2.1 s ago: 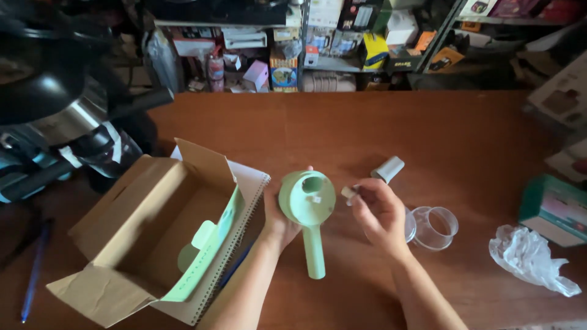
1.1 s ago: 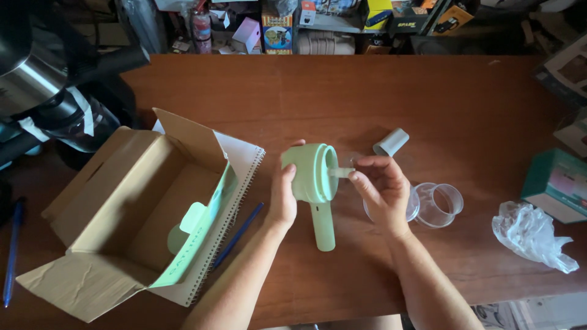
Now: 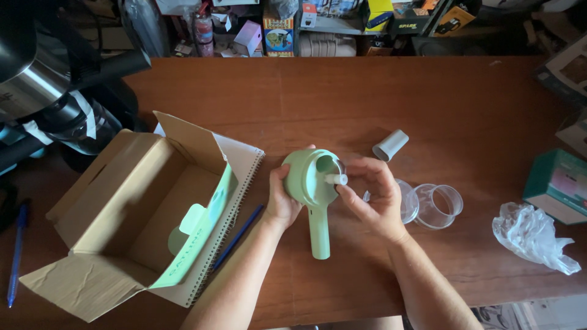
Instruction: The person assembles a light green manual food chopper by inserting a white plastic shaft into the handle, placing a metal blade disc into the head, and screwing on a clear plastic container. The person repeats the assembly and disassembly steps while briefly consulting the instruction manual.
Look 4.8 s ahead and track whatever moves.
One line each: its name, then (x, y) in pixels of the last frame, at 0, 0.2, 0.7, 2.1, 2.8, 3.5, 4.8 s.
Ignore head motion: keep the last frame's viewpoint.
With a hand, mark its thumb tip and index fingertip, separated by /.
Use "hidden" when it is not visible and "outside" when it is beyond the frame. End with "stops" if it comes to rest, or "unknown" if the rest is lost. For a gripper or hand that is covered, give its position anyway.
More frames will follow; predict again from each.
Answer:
light green chopper body with handle: (312, 185) (313, 186) (314, 186) (283, 169) (290, 174) (289, 173) (301, 180)
round metal blade disc: hidden hidden hidden (310, 173) (319, 171) (320, 190) (344, 173)
left hand: (285, 164)/(309, 143) (287, 164)/(309, 144) (289, 162)/(310, 143) (250, 144)/(278, 140) (253, 147)/(277, 146) (255, 146)/(283, 143) (274, 150)/(304, 148)
right hand: (339, 188)/(353, 160) (340, 189)/(351, 161) (346, 181)/(360, 154) (337, 190)/(334, 183) (312, 209)/(308, 189) (309, 213)/(321, 178) (363, 167)/(365, 150)

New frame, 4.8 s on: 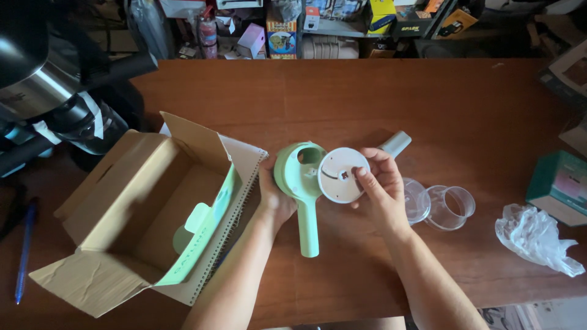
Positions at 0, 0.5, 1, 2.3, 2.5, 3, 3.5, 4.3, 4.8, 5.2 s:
light green chopper body with handle: (301, 182) (303, 191) (308, 197) (309, 195) (309, 195) (307, 194) (308, 193) (308, 193) (309, 195) (304, 188)
round metal blade disc: (344, 175) (329, 186) (328, 189) (328, 187) (327, 187) (319, 183) (319, 184) (322, 184) (328, 187) (314, 177)
left hand: (274, 152)/(304, 150) (291, 148)/(311, 156) (299, 146)/(316, 164) (298, 150)/(319, 165) (298, 150)/(318, 165) (294, 143)/(317, 154) (293, 146)/(314, 159) (293, 147)/(315, 160) (298, 153)/(316, 168) (283, 145)/(309, 153)
right hand: (362, 169)/(365, 153) (344, 188)/(348, 169) (337, 192)/(344, 170) (319, 218)/(338, 164) (318, 217)/(337, 164) (314, 219)/(348, 154) (316, 215)/(351, 153) (316, 216)/(351, 154) (314, 219)/(352, 155) (327, 217)/(362, 147)

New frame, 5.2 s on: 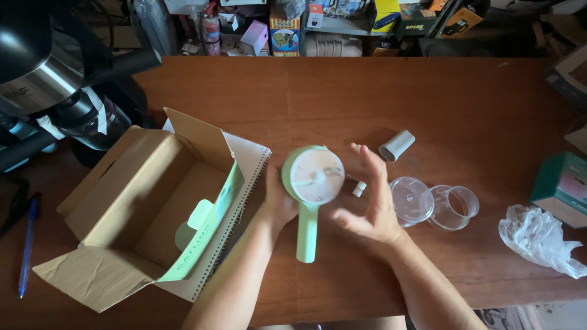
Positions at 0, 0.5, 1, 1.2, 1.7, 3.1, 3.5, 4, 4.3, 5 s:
light green chopper body with handle: (307, 187) (295, 176) (302, 177) (305, 180) (315, 183) stops
white plastic shaft with blades: (360, 188) (357, 192) (351, 173) (351, 173) (353, 179) (336, 176) (335, 176) (335, 177) (335, 177) (333, 170)
round metal blade disc: (317, 176) (299, 161) (309, 164) (316, 168) (328, 174) (331, 175) (332, 173) (333, 174) (334, 174) (327, 170)
left hand: (287, 143)/(313, 151) (268, 141)/(302, 150) (273, 156)/(296, 153) (278, 154)/(300, 152) (289, 157)/(312, 159) (295, 153)/(314, 161) (294, 160)/(316, 163) (297, 151)/(317, 157) (297, 154)/(315, 160) (292, 158)/(313, 162)
right hand: (331, 216)/(367, 146) (349, 197)/(356, 175) (345, 183)/(350, 160) (342, 182)/(357, 154) (350, 184)/(358, 171) (350, 181)/(353, 175) (349, 181)/(351, 176) (345, 182)/(347, 176) stops

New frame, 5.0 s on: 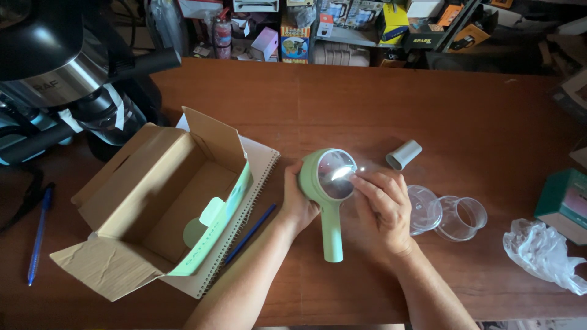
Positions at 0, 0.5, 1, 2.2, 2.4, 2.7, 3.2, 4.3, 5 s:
white plastic shaft with blades: (344, 173) (344, 174) (343, 172) (328, 167) (330, 166) (331, 166) (335, 164) (337, 169) (337, 170)
round metal blade disc: (336, 174) (336, 175) (333, 173) (321, 170) (322, 169) (325, 168) (327, 168) (327, 173) (330, 173)
clear open-ended plastic container: (460, 218) (460, 218) (460, 218) (472, 207) (433, 209) (364, 196) (324, 181) (323, 183) (334, 179)
left hand: (302, 161)/(322, 165) (302, 160)/(322, 165) (301, 161)/(319, 164) (290, 154)/(317, 162) (285, 152)/(315, 163) (288, 157)/(319, 159) (290, 158)/(319, 161) (294, 154)/(324, 161) (298, 157)/(321, 161)
right hand: (355, 189)/(354, 178) (354, 190)/(354, 173) (357, 191)/(361, 171) (451, 225)/(497, 193) (415, 237)/(460, 197) (357, 229)/(376, 174) (316, 208)/(327, 161) (321, 209)/(315, 160) (335, 208)/(336, 160)

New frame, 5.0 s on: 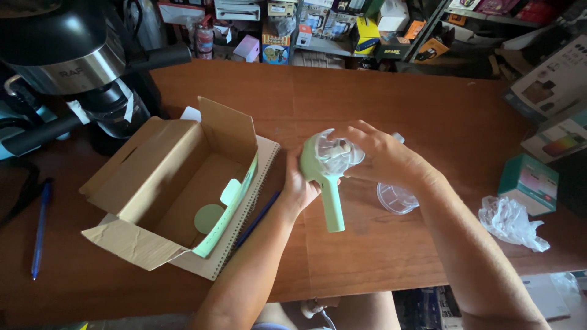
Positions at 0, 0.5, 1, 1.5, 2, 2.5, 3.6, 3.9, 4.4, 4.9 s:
light green chopper body with handle: (321, 169) (325, 164) (341, 169) (352, 237) (350, 278) (364, 254) (355, 264) (356, 268) (363, 282) (366, 292)
clear open-ended plastic container: (339, 153) (358, 157) (390, 180) (420, 261) (405, 285) (416, 256) (411, 269) (398, 262) (413, 283) (427, 297)
left hand: (303, 140)/(323, 144) (324, 147)/(331, 150) (357, 204)/(338, 138) (371, 289)/(340, 198) (374, 318)/(342, 253) (380, 292)/(362, 237) (375, 300)/(352, 252) (368, 298)/(361, 270) (374, 316)/(370, 296) (381, 324)/(380, 309)
right hand: (340, 180)/(339, 138) (353, 183)/(347, 147) (381, 209)/(375, 184) (408, 270)/(413, 241) (417, 267)/(397, 238) (412, 246)/(395, 227) (400, 262)/(387, 238) (393, 254)/(379, 230) (407, 280)/(385, 248) (418, 301)/(400, 259)

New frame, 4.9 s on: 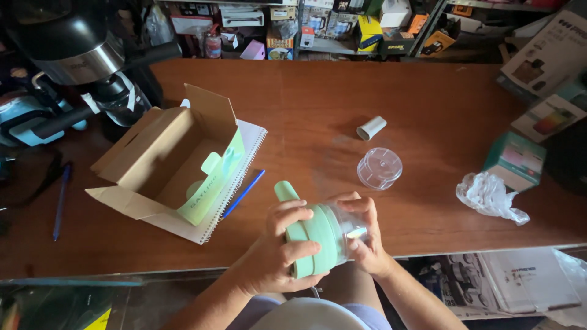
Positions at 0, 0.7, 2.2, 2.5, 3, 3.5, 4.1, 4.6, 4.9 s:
light green chopper body with handle: (310, 238) (312, 227) (302, 251) (298, 247) (290, 219) (291, 215) (294, 153) (286, 147) (286, 150)
round metal blade disc: hidden hidden hidden hidden hidden hidden (312, 161) (301, 154) (299, 157)
clear open-ended plastic container: (349, 232) (357, 229) (341, 269) (338, 263) (324, 236) (325, 231) (329, 161) (338, 155) (345, 154)
left hand: (327, 270)/(315, 247) (309, 247)/(303, 190) (313, 239)/(313, 200) (309, 239)/(309, 195) (295, 213)/(296, 176) (306, 213)/(303, 176) (301, 137)/(303, 123) (289, 133)/(288, 118) (280, 130)/(287, 119)
right hand: (351, 242)/(343, 212) (333, 266)/(351, 206) (319, 301)/(339, 280) (320, 302)/(337, 273) (317, 262)/(322, 236) (317, 262)/(312, 223) (317, 185)/(336, 146) (320, 177)/(340, 140) (328, 171)/(353, 131)

